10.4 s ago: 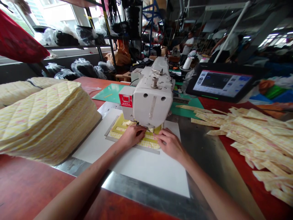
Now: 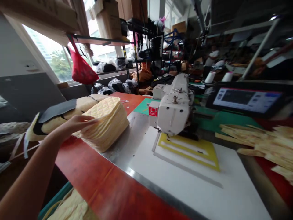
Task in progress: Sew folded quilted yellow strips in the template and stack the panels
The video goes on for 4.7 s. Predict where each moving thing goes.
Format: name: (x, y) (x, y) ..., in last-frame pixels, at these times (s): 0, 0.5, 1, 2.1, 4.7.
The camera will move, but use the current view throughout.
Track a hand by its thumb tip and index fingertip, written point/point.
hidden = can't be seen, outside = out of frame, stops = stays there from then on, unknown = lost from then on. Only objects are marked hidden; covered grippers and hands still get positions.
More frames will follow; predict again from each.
quilted yellow fabric panel: (100, 111) (163, 191) (192, 185) (187, 160) (182, 154)

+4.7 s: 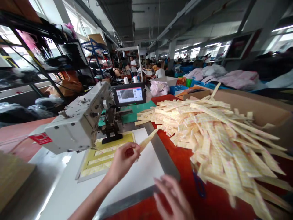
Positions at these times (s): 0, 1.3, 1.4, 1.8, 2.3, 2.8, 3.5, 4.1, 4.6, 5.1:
narrow yellow fabric strip: (146, 142) (112, 210) (113, 209) (116, 203) (113, 142) (111, 149) (114, 146) (115, 146) (114, 144) (115, 147)
left hand: (141, 149)/(141, 149) (111, 174)/(113, 175) (111, 173)/(112, 175) (109, 174)/(108, 177) (90, 174)/(92, 171) (84, 170)/(88, 164) (92, 163)/(97, 155) (92, 162)/(96, 155) (91, 158)/(95, 157) (89, 165)/(93, 161)

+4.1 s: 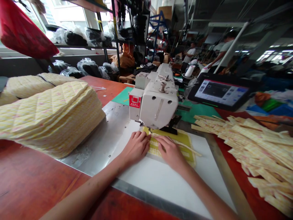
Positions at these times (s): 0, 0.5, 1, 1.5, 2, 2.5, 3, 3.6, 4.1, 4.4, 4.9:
narrow yellow fabric strip: (176, 142) (175, 139) (175, 142) (177, 143) (153, 135) (137, 133) (136, 132) (138, 134) (139, 137) (138, 136) (137, 133)
left hand: (150, 143)/(152, 138) (149, 138)/(150, 139) (147, 144)/(149, 142) (150, 144)/(152, 142) (156, 151)/(154, 154) (151, 142)/(151, 138) (147, 141)/(145, 140) (148, 143)/(145, 144) (151, 148)/(146, 141) (150, 145)/(145, 141) (148, 143)/(146, 144)
right hand: (161, 143)/(153, 138) (161, 140)/(154, 134) (162, 143)/(154, 138) (166, 142)/(160, 138) (169, 142)/(164, 141) (151, 142)/(152, 139) (146, 143)/(148, 140) (148, 142)/(150, 142) (153, 141)/(150, 140) (149, 143)/(149, 140) (149, 143)/(149, 142)

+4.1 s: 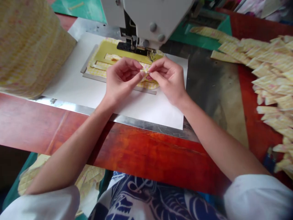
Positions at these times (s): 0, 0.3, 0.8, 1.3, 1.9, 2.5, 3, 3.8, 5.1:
narrow yellow fabric strip: (130, 62) (128, 58) (125, 56) (127, 52) (130, 55) (131, 53) (132, 56) (138, 55) (137, 56)
left hand: (149, 73)/(142, 70) (148, 69)/(140, 67) (145, 69)/(143, 74) (151, 73)/(153, 76) (149, 73)/(151, 72) (145, 68)/(154, 68) (140, 68)/(151, 68) (140, 66)/(151, 64) (143, 75)/(155, 70)
right hand: (153, 67)/(148, 70) (147, 68)/(147, 67) (146, 68)/(147, 72) (171, 54)/(168, 65) (170, 56)/(166, 68) (161, 69)/(150, 62) (158, 73)/(148, 68) (166, 71)/(155, 67) (164, 79)/(155, 79)

